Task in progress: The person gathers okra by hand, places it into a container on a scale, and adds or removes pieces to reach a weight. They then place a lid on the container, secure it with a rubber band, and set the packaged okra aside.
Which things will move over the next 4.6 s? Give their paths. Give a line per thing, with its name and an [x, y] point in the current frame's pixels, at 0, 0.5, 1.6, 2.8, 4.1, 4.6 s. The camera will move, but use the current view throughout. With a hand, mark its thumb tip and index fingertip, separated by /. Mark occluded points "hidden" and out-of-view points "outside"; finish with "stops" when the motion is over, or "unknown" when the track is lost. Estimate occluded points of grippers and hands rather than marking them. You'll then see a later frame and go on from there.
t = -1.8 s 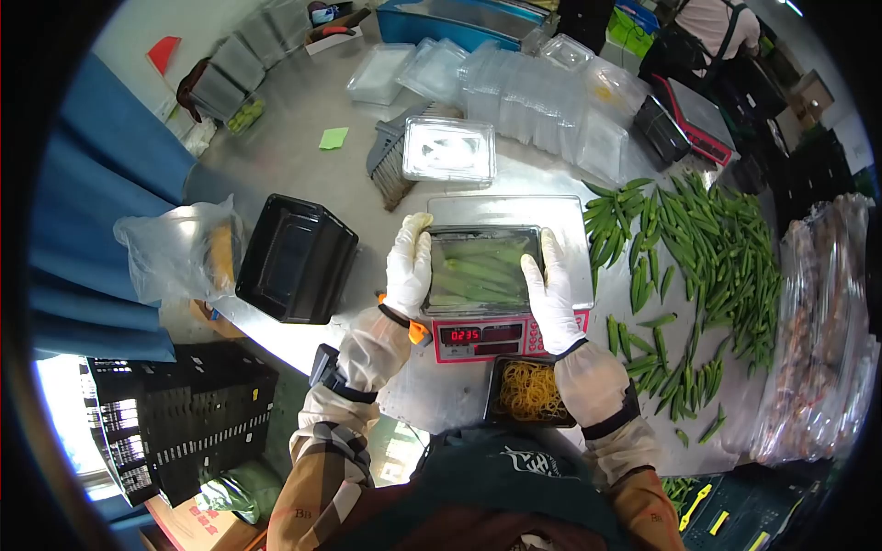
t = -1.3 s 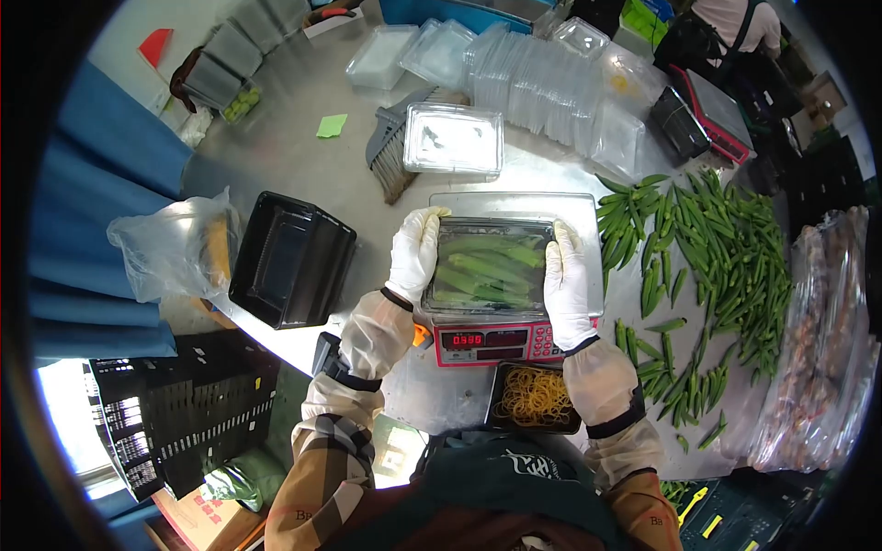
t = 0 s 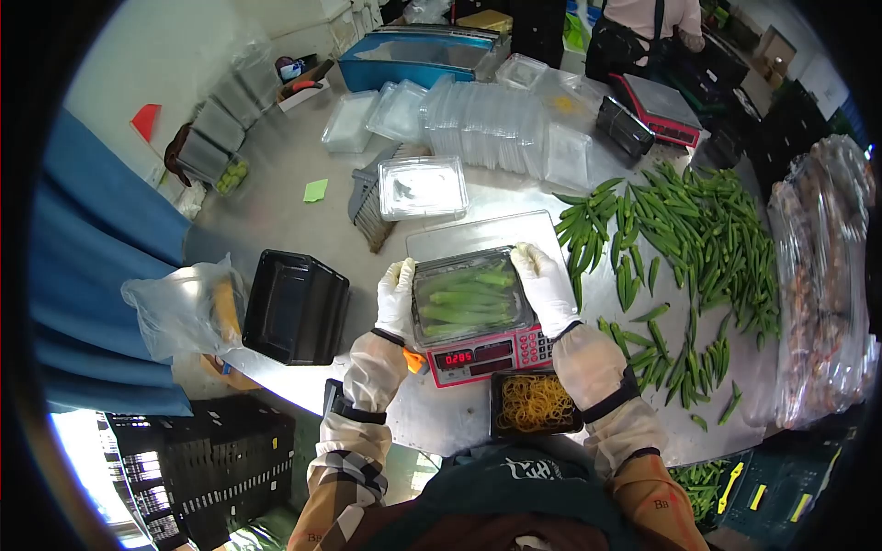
clear plastic lid: [469, 296] [475, 299] [476, 299] [476, 299] [478, 320] [509, 421]
black tray filled with okra: [469, 299] [475, 300] [477, 300] [475, 304] [477, 323] [508, 424]
left hand: [407, 262]/[417, 264] [418, 258]/[414, 259] [418, 256]/[418, 264] [418, 354]/[419, 353] [405, 295]/[421, 297] [474, 430]/[484, 390]
right hand: [516, 256]/[520, 250] [516, 254]/[515, 249] [512, 248]/[514, 255] [544, 318]/[538, 314] [517, 257]/[509, 261] [531, 355]/[527, 359]

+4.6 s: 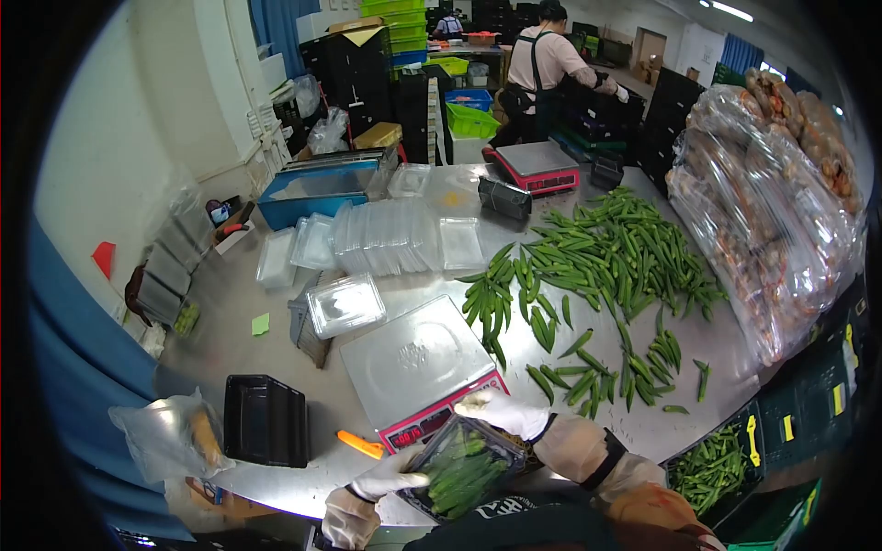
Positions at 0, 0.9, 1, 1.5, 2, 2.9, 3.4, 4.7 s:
clear plastic lid: [462, 468] [418, 441] [423, 443] [479, 451] [528, 484] [520, 421] [543, 267] hidden
black tray filled with okra: [462, 471] [420, 443] [425, 445] [479, 454] [526, 487] [521, 423] [543, 271] hidden
yellow rubber band: hidden hidden hidden hidden hidden [523, 430] [544, 263] hidden
black plastic tray: [262, 420] [262, 420] [262, 420] [262, 420] [262, 420] [262, 420] [262, 420] [420, 379]
left hand: [428, 479]/[432, 449] [416, 475]/[414, 452] [422, 476]/[419, 452] [462, 481]/[473, 458] [495, 500]/[502, 471] [508, 439]/[492, 436] [251, 417]/[233, 411] [486, 413]/[492, 394]
right hand: [455, 408]/[457, 413] [512, 453]/[515, 450] [515, 450]/[516, 446] [505, 453]/[498, 449] [562, 385]/[532, 393] [557, 451]/[544, 422] [560, 290]/[546, 289] [591, 449]/[587, 446]

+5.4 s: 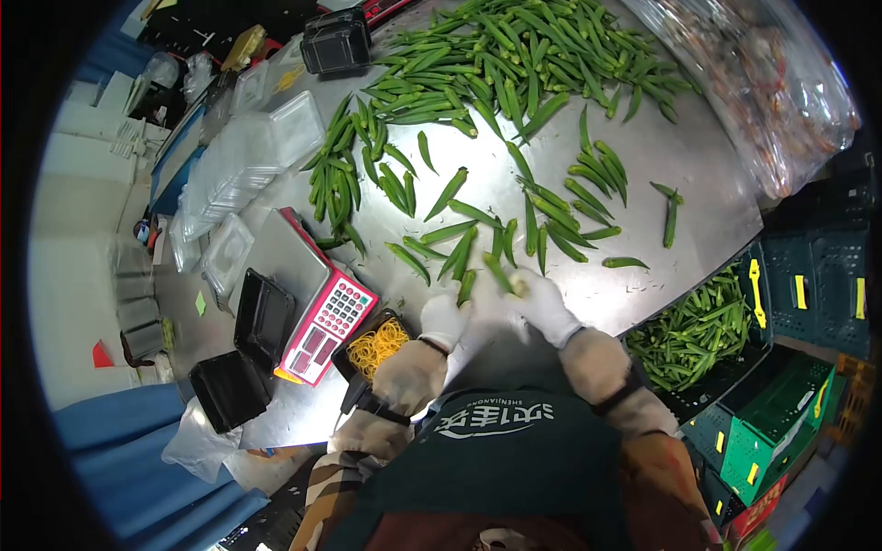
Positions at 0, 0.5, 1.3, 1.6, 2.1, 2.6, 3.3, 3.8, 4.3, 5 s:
handful of okra: hidden hidden hidden hidden [681, 222] [683, 209] [641, 244] [632, 224] [616, 158] [637, 151]
small bunch of okra: hidden hidden hidden hidden hidden hidden [560, 148] [546, 172] [573, 97] [502, 38]
left hand: [468, 302]/[456, 287] [571, 273]/[575, 237] [535, 209]/[537, 187] [587, 171]/[596, 164] [609, 191]/[610, 183] [594, 166]/[605, 158] [564, 165]/[567, 157] [557, 188]/[549, 175] [583, 135]/[585, 122] [523, 53]/[519, 50]
right hand: [512, 292]/[515, 286] [710, 279]/[717, 270] [599, 178]/[601, 172] [605, 178]/[606, 179] [677, 221]/[677, 213] [683, 217]/[687, 205] [629, 250]/[638, 231] [622, 227]/[628, 220] [618, 170]/[625, 161] [632, 164]/[640, 153]

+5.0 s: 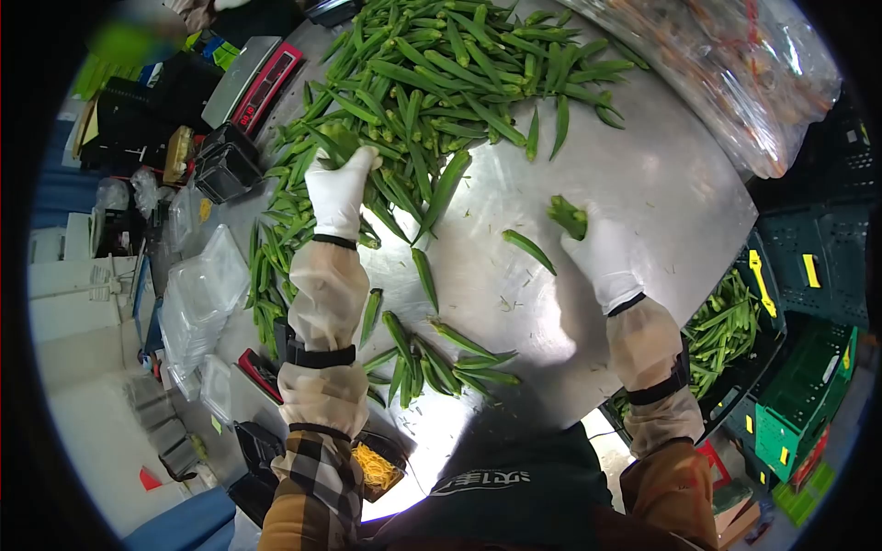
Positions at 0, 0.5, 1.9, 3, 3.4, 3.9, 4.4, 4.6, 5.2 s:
black tray of rubber bands: [375, 467] [375, 467] [375, 467] [375, 467] [375, 467] [375, 467] [375, 467] [375, 467] [351, 480]
handful of okra: [568, 216] [576, 128] [467, 325] [397, 431] [384, 431] [354, 443] [268, 445] [235, 443] [264, 459]
small bunch of okra: [338, 143] [424, 159] [357, 365] [353, 480] [347, 475] [319, 485] [258, 524] [267, 528] [302, 493]
left hand: [371, 149]/[367, 146] [435, 173]/[407, 153] [377, 367]/[373, 349] [314, 474]/[356, 449] [353, 484]/[345, 456] [331, 492]/[319, 477] [256, 527]/[250, 514] [264, 527]/[261, 520] [301, 490]/[298, 490]
right hand: [563, 240]/[572, 215] [565, 145]/[585, 122] [458, 365]/[448, 329] [393, 464]/[377, 436] [380, 473]/[366, 449] [346, 481]/[334, 466] [268, 491]/[253, 472] [243, 482]/[219, 463] [272, 482]/[248, 479]

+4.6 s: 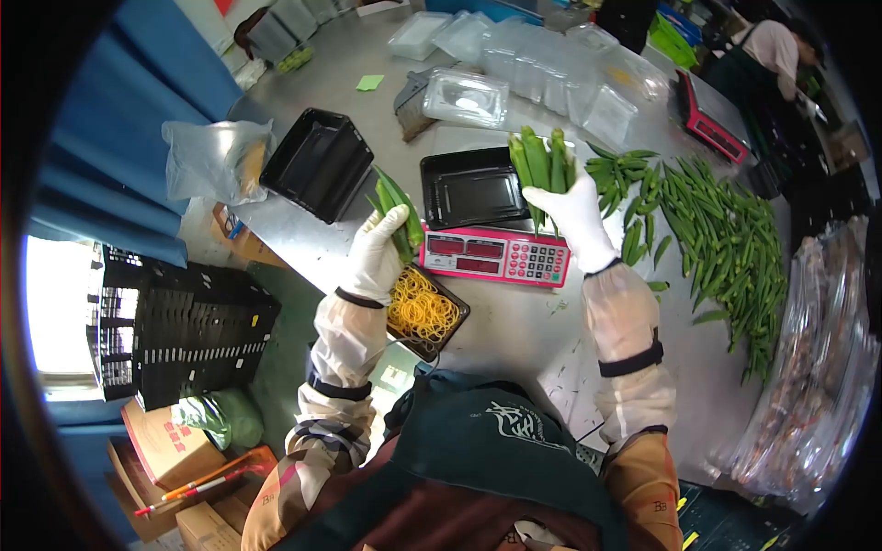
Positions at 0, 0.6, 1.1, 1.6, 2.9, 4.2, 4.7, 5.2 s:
black tray of rubber bands: [420, 310] [397, 284] [349, 228] [373, 225] stops
handful of okra: [543, 165] [476, 189] [491, 188] stops
small bunch of okra: [397, 215] [377, 233] [376, 175] [461, 176] [492, 183] hidden hidden hidden
single okra pod: hidden hidden hidden hidden hidden [643, 346] [593, 327] [495, 167]
left hand: [402, 210]/[406, 201] [389, 232]/[376, 225] [375, 172]/[379, 162] [461, 174]/[474, 166] [489, 212]/[495, 172] [633, 334]/[637, 332] [587, 348]/[597, 315] [485, 205]/[496, 164]
right hand: [530, 189]/[544, 149] [483, 215]/[479, 178] [511, 266]/[512, 240] [526, 304]/[530, 281] [649, 488]/[659, 494] [645, 354]/[646, 336] [593, 338]/[602, 317] [562, 311]/[568, 288]

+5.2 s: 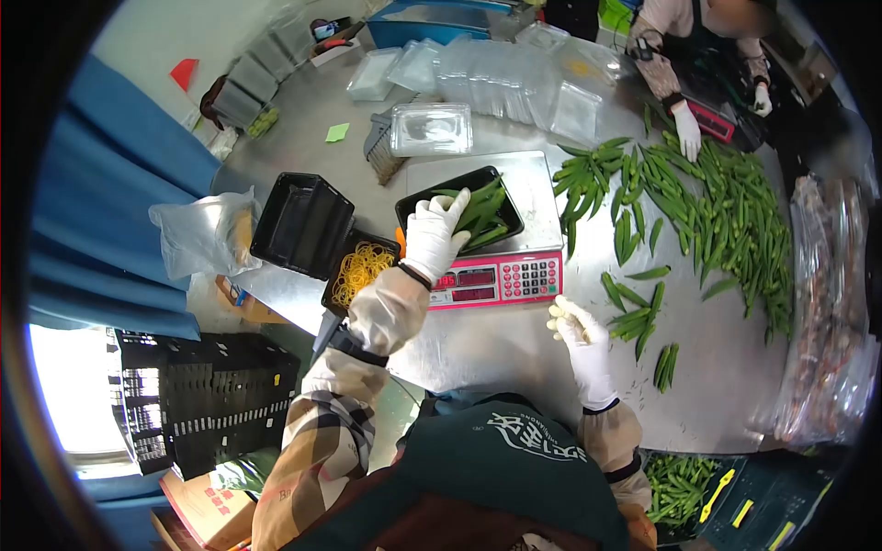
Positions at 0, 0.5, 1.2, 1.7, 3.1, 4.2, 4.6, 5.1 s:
clear plastic lid: [431, 128] [431, 128] [431, 128] [432, 131] [441, 138] [435, 123] [433, 91] [480, 143]
left hand: [465, 236]/[466, 194] [346, 223]/[336, 206] [446, 215]/[419, 179] [411, 140]/[413, 135] [418, 146]/[420, 143] [425, 114]/[425, 112] [399, 89]/[393, 87] [443, 138]/[426, 147]
right hand: [560, 324]/[562, 299] [535, 221]/[537, 196] [460, 231]/[483, 192] [466, 216]/[480, 179] [517, 196]/[519, 175] [535, 198]/[535, 179] [538, 200]/[538, 183] [514, 143]/[564, 102]

